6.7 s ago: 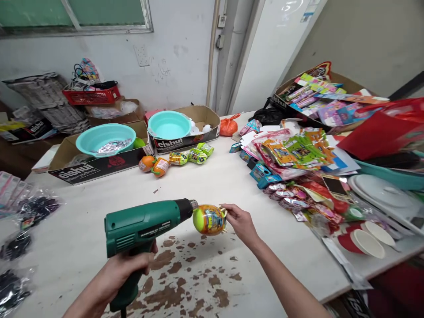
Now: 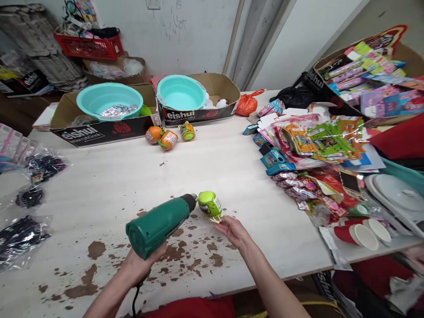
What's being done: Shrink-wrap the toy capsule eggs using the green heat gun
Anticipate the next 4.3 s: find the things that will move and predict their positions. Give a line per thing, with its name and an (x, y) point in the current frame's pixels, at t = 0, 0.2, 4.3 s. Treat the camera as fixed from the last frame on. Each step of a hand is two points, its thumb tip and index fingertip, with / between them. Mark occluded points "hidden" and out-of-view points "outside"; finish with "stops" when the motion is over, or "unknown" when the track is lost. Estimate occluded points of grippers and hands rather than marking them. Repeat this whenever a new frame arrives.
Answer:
green heat gun: (159, 226) (152, 229) (151, 243)
lime egg with green wrapper: (210, 206) (214, 217) hidden
lime egg with orange wrapper: (187, 132) (187, 132) (192, 235)
left hand: (166, 248)/(164, 244) (160, 250)/(162, 250) (151, 269)/(149, 268)
right hand: (220, 218)/(221, 218) (222, 224)/(226, 222) (200, 244)/(206, 240)

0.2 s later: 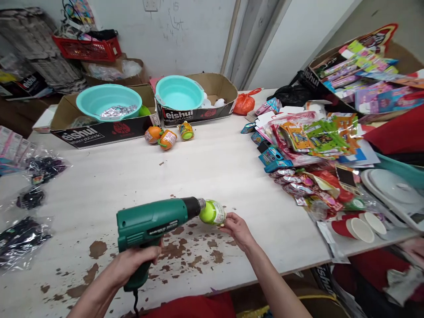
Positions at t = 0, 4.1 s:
green heat gun: (152, 224) (151, 238)
lime egg with orange wrapper: (186, 132) (192, 230)
left hand: (161, 244)/(163, 244) (152, 262)/(150, 262)
right hand: (221, 219)/(225, 218) (199, 240)/(205, 236)

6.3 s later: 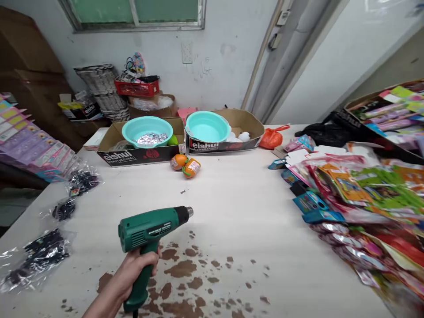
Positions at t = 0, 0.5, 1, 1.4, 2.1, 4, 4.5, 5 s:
green heat gun: (150, 229) (148, 239) (145, 251) (143, 264) (153, 314) hidden (140, 250) (128, 262)
orange capsule egg: (191, 168) (196, 162) (205, 208) (221, 260) (236, 272) hidden hidden hidden
orange capsule egg: (179, 162) (179, 162) (179, 162) (179, 162) (179, 162) (183, 160) (186, 211) (181, 227)

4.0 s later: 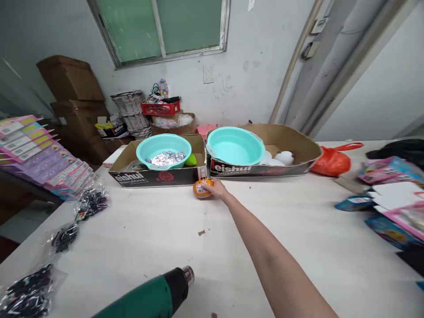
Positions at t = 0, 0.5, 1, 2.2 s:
orange capsule egg: (203, 188) (205, 280) outside outside
right hand: (203, 184)/(209, 176) (206, 302)/(212, 275) outside outside

